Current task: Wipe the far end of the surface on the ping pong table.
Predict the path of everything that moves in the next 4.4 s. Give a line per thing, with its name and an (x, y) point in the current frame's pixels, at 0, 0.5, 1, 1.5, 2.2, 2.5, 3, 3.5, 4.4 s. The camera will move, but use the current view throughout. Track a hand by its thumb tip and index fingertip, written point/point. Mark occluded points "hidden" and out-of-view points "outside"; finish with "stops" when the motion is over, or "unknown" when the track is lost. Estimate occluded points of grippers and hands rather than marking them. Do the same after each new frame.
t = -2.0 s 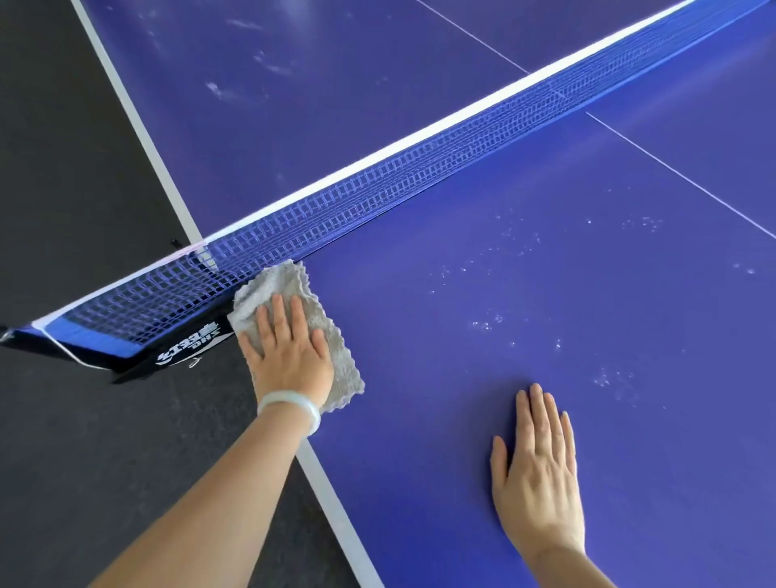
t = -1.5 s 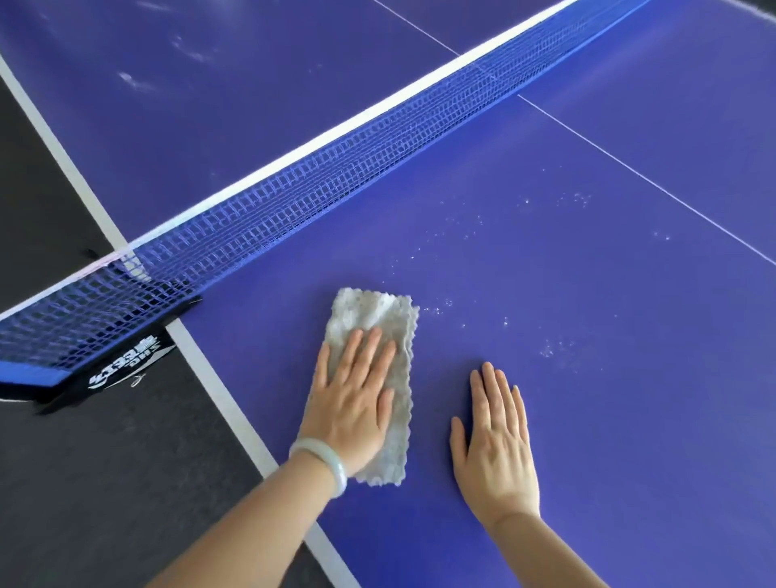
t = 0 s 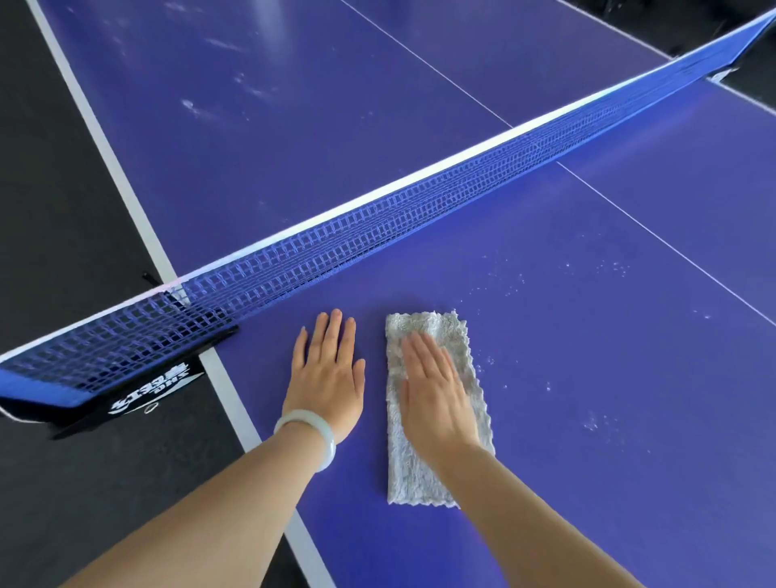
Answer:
gray cleaning cloth: (436, 409) (401, 393) (418, 307) (494, 383) (499, 446) (600, 421) (580, 477) (516, 448) (529, 345)
left hand: (356, 357)/(344, 316) (351, 357)/(342, 325) (354, 356)/(346, 320) (351, 359)/(343, 324) (357, 362)/(341, 327) (365, 364)/(376, 332) (457, 343)/(437, 311) (460, 336)/(439, 309) (452, 334)/(444, 304)
right hand: (412, 371)/(410, 325) (367, 370)/(364, 329) (392, 283)/(378, 249) (474, 348)/(469, 311) (477, 407)/(491, 366) (575, 381)/(583, 344) (543, 455)/(536, 405) (483, 416)/(489, 370) (504, 308)/(498, 274)

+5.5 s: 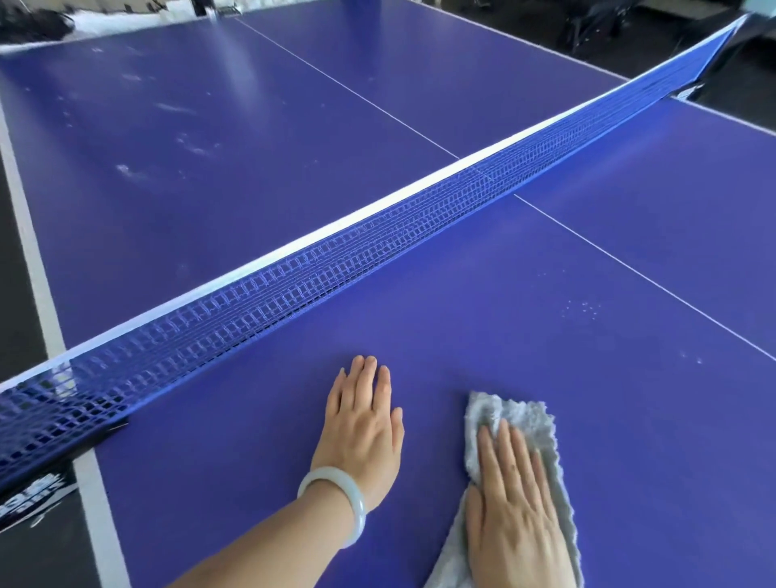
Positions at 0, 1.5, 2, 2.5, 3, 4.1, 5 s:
gray cleaning cloth: (512, 503) (737, 416) (635, 351) (608, 374) (599, 329) (488, 329) (265, 448)
left hand: (391, 407)/(377, 375) (487, 362)/(462, 339) (480, 364)/(463, 339) (473, 364)/(464, 341) (453, 356)/(445, 331) (451, 357)/(447, 317) (193, 412)/(195, 375)
right hand: (485, 468)/(483, 442) (748, 375)/(772, 350) (612, 314)/(639, 287) (593, 331)/(598, 299) (578, 293)/(585, 265) (460, 308)/(455, 274) (220, 415)/(224, 367)

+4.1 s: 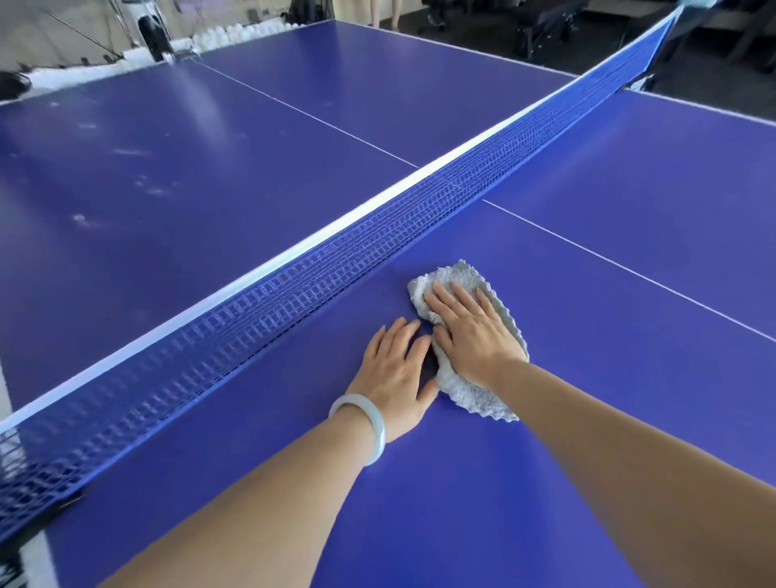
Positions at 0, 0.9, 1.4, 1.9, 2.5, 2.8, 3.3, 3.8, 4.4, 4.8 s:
gray cleaning cloth: (470, 341) (237, 504) (196, 531) outside outside (611, 586) outside outside outside outside
left hand: (434, 376)/(426, 334) (148, 476)/(150, 433) (201, 485)/(194, 426) outside (330, 542)/(336, 472) (351, 536)/(357, 468) (608, 539)/(605, 459) (613, 477)/(570, 406) (596, 468)/(569, 405) (753, 568)/(722, 496)
right hand: (438, 323)/(429, 288) (183, 474)/(187, 418) (368, 438)/(390, 384) (366, 439)/(391, 385) outside/(428, 551) (596, 515)/(618, 463) outside outside outside outside

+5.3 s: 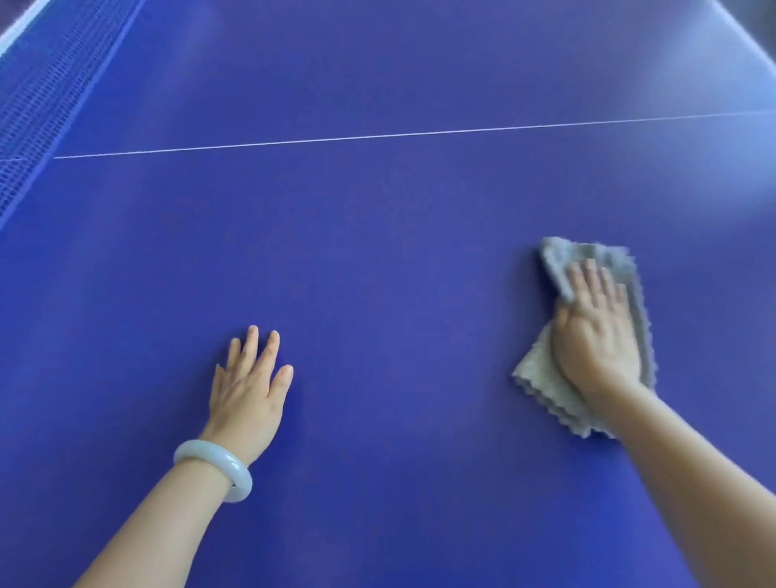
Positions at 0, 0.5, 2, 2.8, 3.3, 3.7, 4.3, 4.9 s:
gray cleaning cloth: (590, 337) (256, 497) outside outside outside outside outside outside
left hand: (280, 363)/(270, 327) (213, 456)/(207, 412) (562, 473)/(534, 396) (638, 449)/(613, 377) (665, 396)/(652, 334) (632, 383)/(650, 332) (652, 278)/(630, 227) (611, 274)/(630, 226)
right hand: (572, 299)/(581, 263) (214, 469)/(215, 412) (585, 567)/(607, 496) outside outside (775, 436)/(740, 387) outside/(775, 299) outside

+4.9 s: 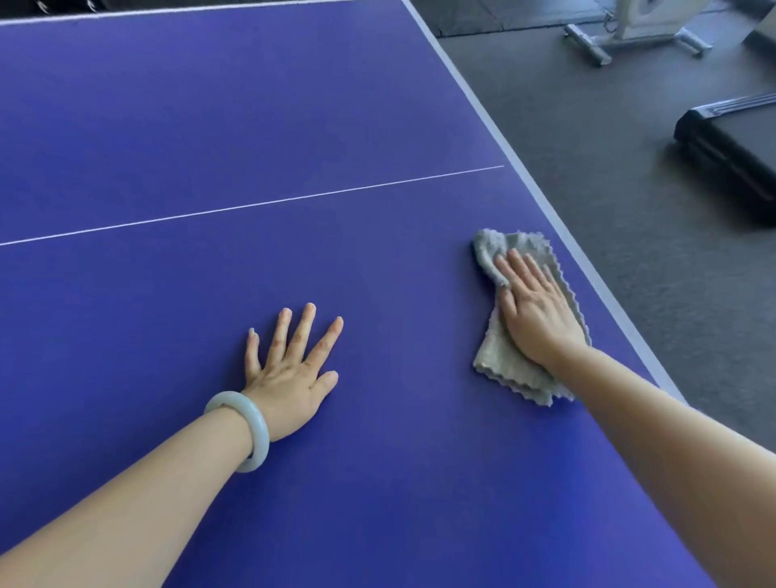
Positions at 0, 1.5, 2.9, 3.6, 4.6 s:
gray cleaning cloth: (531, 315) (351, 262) (591, 384) (627, 427) outside
left hand: (330, 369)/(332, 316) (257, 318)/(217, 278) (405, 391)/(358, 325) (493, 463)/(455, 376) (426, 532)/(429, 458)
right hand: (507, 280)/(505, 246) (323, 240)/(315, 211) (564, 347)/(577, 305) (597, 380)/(624, 335) (557, 576)/(546, 496)

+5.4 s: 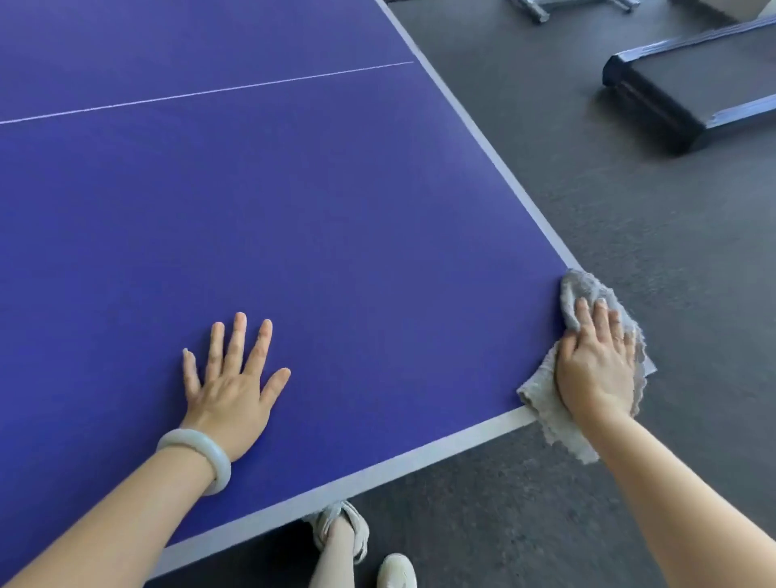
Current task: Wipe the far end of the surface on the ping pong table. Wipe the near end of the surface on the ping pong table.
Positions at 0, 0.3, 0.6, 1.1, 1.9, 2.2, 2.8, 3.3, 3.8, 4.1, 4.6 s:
gray cleaning cloth: (588, 361) (401, 382) (193, 503) outside hidden hidden hidden hidden hidden hidden outside
left hand: (278, 368)/(256, 320) (269, 363)/(260, 319) (125, 375)/(137, 343) unknown
right hand: (578, 333)/(590, 300) (378, 354)/(388, 310) (124, 487)/(96, 451) outside unknown

